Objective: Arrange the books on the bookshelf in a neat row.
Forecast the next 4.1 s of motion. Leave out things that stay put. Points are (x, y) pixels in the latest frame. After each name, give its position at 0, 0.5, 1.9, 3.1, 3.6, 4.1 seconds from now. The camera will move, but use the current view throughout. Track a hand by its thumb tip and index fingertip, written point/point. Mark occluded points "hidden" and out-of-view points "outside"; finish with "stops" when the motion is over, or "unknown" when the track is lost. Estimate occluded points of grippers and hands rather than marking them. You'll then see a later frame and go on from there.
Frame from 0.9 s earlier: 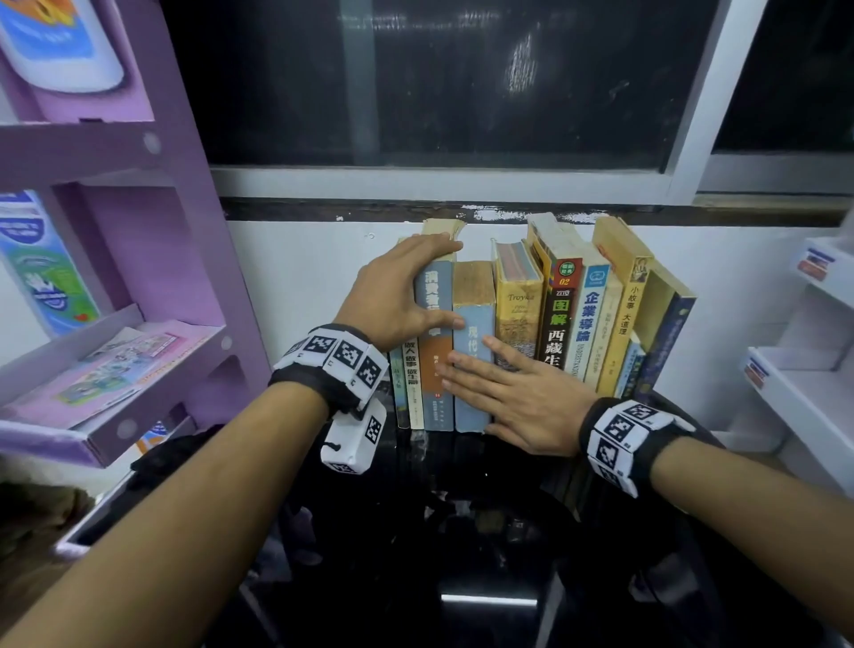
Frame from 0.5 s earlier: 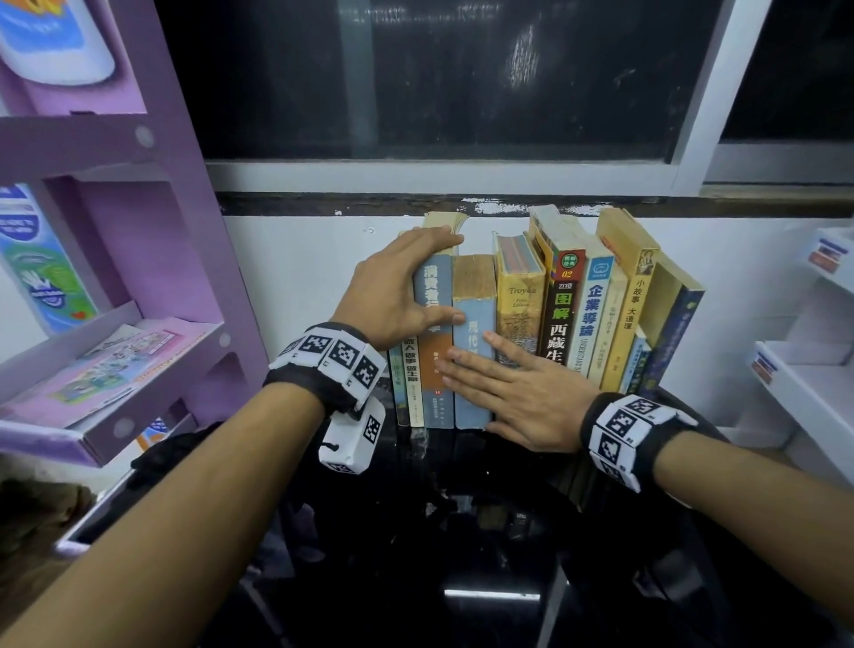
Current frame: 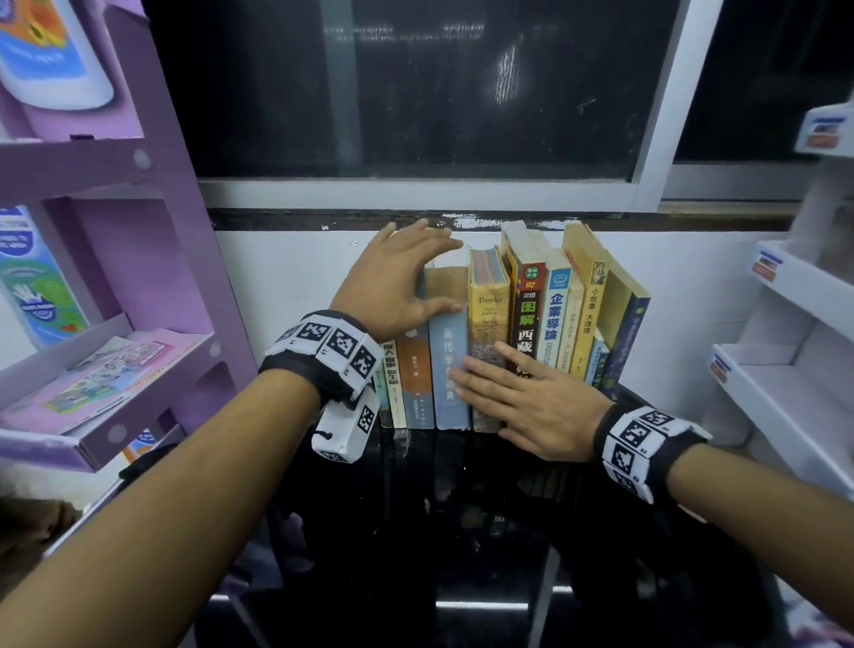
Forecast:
left hand: (460, 306)/(455, 241) (481, 328)/(517, 246) (538, 313)/(531, 249) (611, 295)/(623, 239) stops
right hand: (491, 430)/(458, 380) (502, 431)/(470, 379) (524, 424)/(494, 377) (563, 425)/(530, 378) (563, 421)/(528, 377) (564, 428)/(530, 377)

